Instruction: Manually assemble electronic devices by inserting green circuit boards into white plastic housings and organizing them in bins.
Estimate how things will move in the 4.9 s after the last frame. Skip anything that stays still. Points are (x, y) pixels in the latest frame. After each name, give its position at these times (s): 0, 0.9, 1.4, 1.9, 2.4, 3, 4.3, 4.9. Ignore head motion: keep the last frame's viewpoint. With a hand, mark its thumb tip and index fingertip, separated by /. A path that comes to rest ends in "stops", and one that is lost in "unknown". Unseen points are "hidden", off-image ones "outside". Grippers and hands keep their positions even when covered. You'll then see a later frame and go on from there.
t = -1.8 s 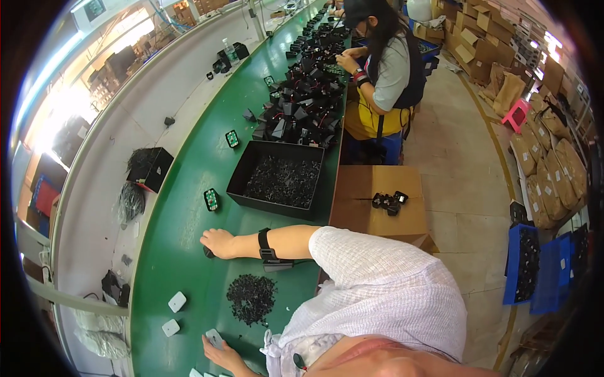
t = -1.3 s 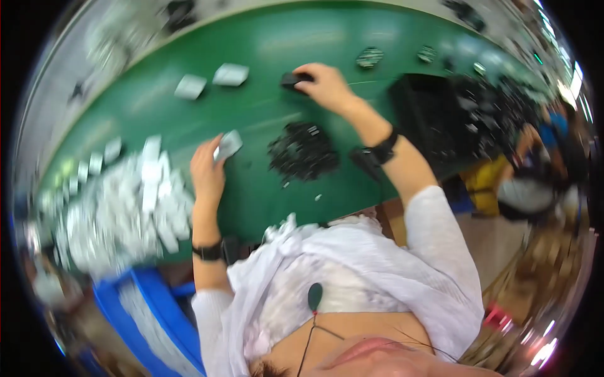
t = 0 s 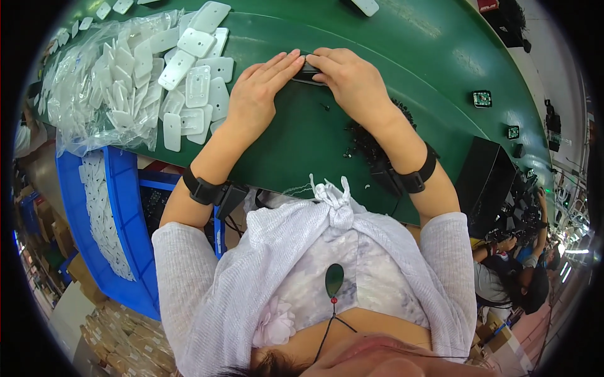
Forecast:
white plastic cover: (307, 82) (327, 73) (340, 68) (409, 37) (397, 25) stops
black housing with circuit board: (309, 71) (322, 68) (339, 46) (412, 42) (397, 28) stops
left hand: (271, 83)/(300, 58) (297, 77)/(303, 53) (331, 81)/(332, 79) (314, 99)/(321, 85) (287, 132)/(292, 117) (203, 235)/(199, 231) (195, 237)/(214, 226) (192, 234)/(212, 218)
right hand: (319, 76)/(311, 59) (323, 64)/(318, 44) (340, 66)/(344, 43) (411, 33)/(414, 24) (416, 17)/(416, 6) (279, 92)/(261, 74) (202, 218)/(194, 190) (199, 218)/(189, 201)

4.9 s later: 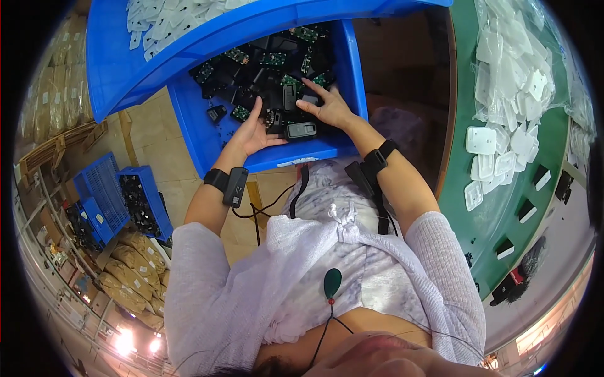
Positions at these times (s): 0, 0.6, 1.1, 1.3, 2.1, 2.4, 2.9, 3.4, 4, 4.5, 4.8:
bunch of black housings: (288, 113) (292, 111) (292, 112) (288, 114) (266, 100) (250, 95) (418, 148) (443, 315) (430, 306) stops
left hand: (258, 94)/(282, 109) (266, 91)/(298, 100) (267, 92)/(295, 103) (263, 92)/(290, 102) (231, 88)/(260, 83) (207, 92)/(239, 72) (379, 107)/(403, 90) (459, 309)/(450, 300) (441, 308)/(444, 283) (430, 294)/(450, 294) (434, 292)/(452, 291)
right hand: (296, 103)/(304, 77) (291, 109)/(297, 82) (284, 105)/(288, 74) (279, 107)/(282, 77) (257, 108)/(258, 65) (242, 119)/(239, 62) (408, 225)/(484, 168) (436, 318)/(455, 319) (428, 311)/(437, 318) stops

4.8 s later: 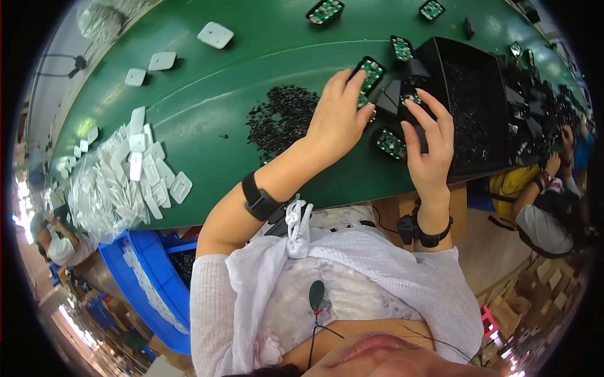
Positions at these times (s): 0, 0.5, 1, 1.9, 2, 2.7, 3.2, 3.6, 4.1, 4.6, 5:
white plastic cover: (180, 188) (180, 188) (181, 187) (258, 153) (272, 155) (294, 170) (268, 171) (276, 157) (252, 147) (211, 132) (215, 125)
small black plastic pin: (224, 137) (224, 137) (227, 133) (290, 137) (297, 138) (299, 179) (268, 178) (274, 162) (247, 148) (212, 129) (219, 121)
black housing with circuit board: (325, 11) (325, 11) (325, 11) (325, 11) (325, 11) (325, 11) (325, 11) (325, 11) (325, 11) (325, 11) (246, 52)
left hand: (368, 108)/(359, 71) (271, 157)/(270, 138) (189, 194)/(179, 186) (244, 152)/(241, 133) (267, 150)/(265, 129) (286, 177)/(284, 162) (266, 185)/(266, 180) (269, 160)/(271, 157) (234, 145)/(243, 138) (210, 121)/(205, 113) (217, 145)/(196, 122)
right hand: (407, 121)/(409, 101) (360, 93)/(352, 69) (233, 133)/(226, 126) (293, 140)/(291, 132) (303, 139)/(300, 131) (309, 179)/(316, 173) (274, 173)/(282, 171) (286, 156)/(299, 141) (262, 150)/(267, 136) (310, 18)/outside (253, 58)/(261, 37)

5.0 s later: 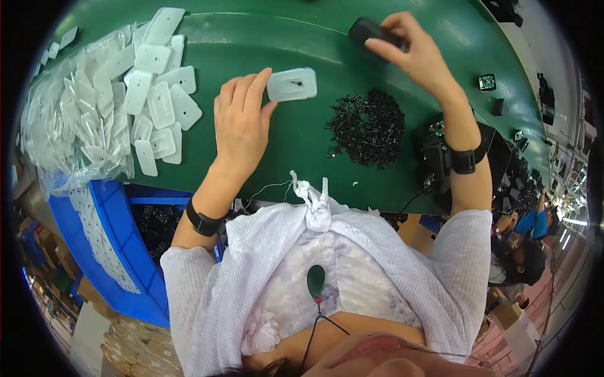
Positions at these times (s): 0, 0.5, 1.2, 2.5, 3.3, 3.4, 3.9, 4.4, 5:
white plastic cover: (292, 85) (278, 92) hidden (348, 12) outside stops
black housing with circuit board: (376, 36) (346, 53) (296, 90) outside hidden hidden hidden hidden hidden
white plastic cover: hidden hidden hidden hidden hidden hidden (299, 115) (332, 101) (329, 100)
small black plastic pin: hidden hidden hidden hidden hidden hidden hidden (362, 92) (350, 92)
left hand: (270, 105)/(267, 69) (285, 97)/(288, 62) (265, 105)/(289, 76) (281, 100)/(266, 74) (145, 76)/(131, 74) (135, 78)/(129, 74) (279, 112)/(286, 96) (332, 108)/(334, 96) (330, 104)/(332, 92)
right hand: (372, 43)/(385, 26) (353, 70)/(355, 41) (313, 101)/(298, 79) (364, 5)/outside (380, 25)/(384, 16) (374, 63)/(376, 55) (365, 94)/(364, 88) (368, 90)/(367, 82) (353, 93)/(356, 88)

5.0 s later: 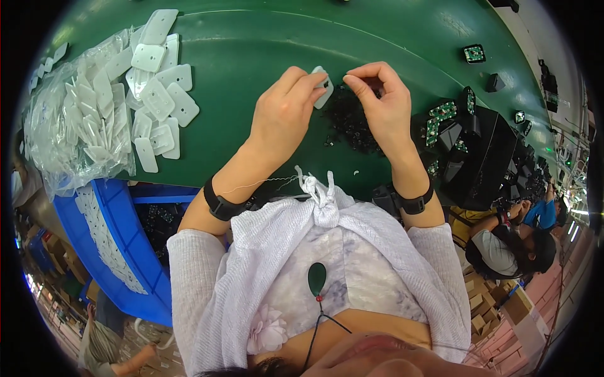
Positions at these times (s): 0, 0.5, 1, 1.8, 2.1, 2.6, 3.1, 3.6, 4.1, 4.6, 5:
white plastic cover: (322, 87) (321, 99) (298, 90) (303, 90) (303, 85) (304, 96) (305, 94) (243, 83) (281, 80) (273, 85) (276, 83)
small black plastic pin: (343, 78) (324, 93) (300, 95) (302, 92) (297, 93) (296, 92) (294, 92) (240, 81) (284, 77) hidden hidden
black housing with circuit board: (444, 111) (444, 111) (444, 111) (444, 111) (444, 111) (444, 111) (444, 111) (438, 114) (391, 53) (284, 77) (267, 87)
left hand: (323, 91)/(324, 78) (312, 97)/(317, 90) (292, 99)/(291, 79) (292, 101)/(292, 84) (294, 102)/(296, 91) (292, 102)/(293, 98) (270, 84)/(279, 69) (233, 70)/(224, 57) (264, 98)/(264, 61) (252, 98)/(251, 64) (244, 105)/(265, 76)
right hand: (346, 80)/(349, 74) (333, 93)/(334, 87) (308, 92)/(312, 93) (316, 98)/(322, 95) (309, 96)/(316, 96) (312, 99)/(326, 82) (322, 98)/(334, 78) (428, 91)/(450, 98) (393, 56)/(398, 36) (307, 85)/(296, 60) (289, 93)/(273, 73)

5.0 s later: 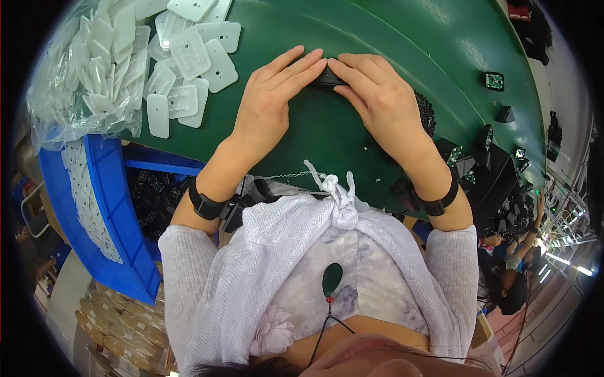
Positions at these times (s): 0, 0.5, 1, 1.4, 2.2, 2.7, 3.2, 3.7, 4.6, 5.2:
white plastic cover: (333, 75) (343, 76) (354, 77) (402, 29) (450, 26) stops
black housing with circuit board: (327, 75) (351, 67) (362, 47) (408, 8) hidden hidden hidden hidden hidden hidden
white plastic cover: hidden hidden hidden hidden (175, 58) (289, 71) (358, 94) (362, 104) (356, 91) (332, 87)
small black plastic pin: hidden hidden hidden hidden hidden hidden (382, 92) (361, 96) (352, 95) (326, 81)
left hand: (288, 85)/(321, 62) (319, 84)/(325, 51) (335, 85)/(342, 77) (262, 45)/(247, 25) (171, 63)/(159, 42) (276, 72)/(267, 66) (350, 96)/(358, 86) (350, 98)/(353, 90) (345, 94)/(343, 95) (312, 66)/(322, 59)
right hand: (341, 88)/(334, 63) (352, 70)/(351, 40) (357, 68)/(361, 36) (402, 24)/(407, 5) (424, 7)/(425, 1) (392, 93)/(394, 87) (389, 95)/(396, 93) (372, 102)/(377, 97) (369, 97)/(387, 90) (397, 77)/(408, 68)

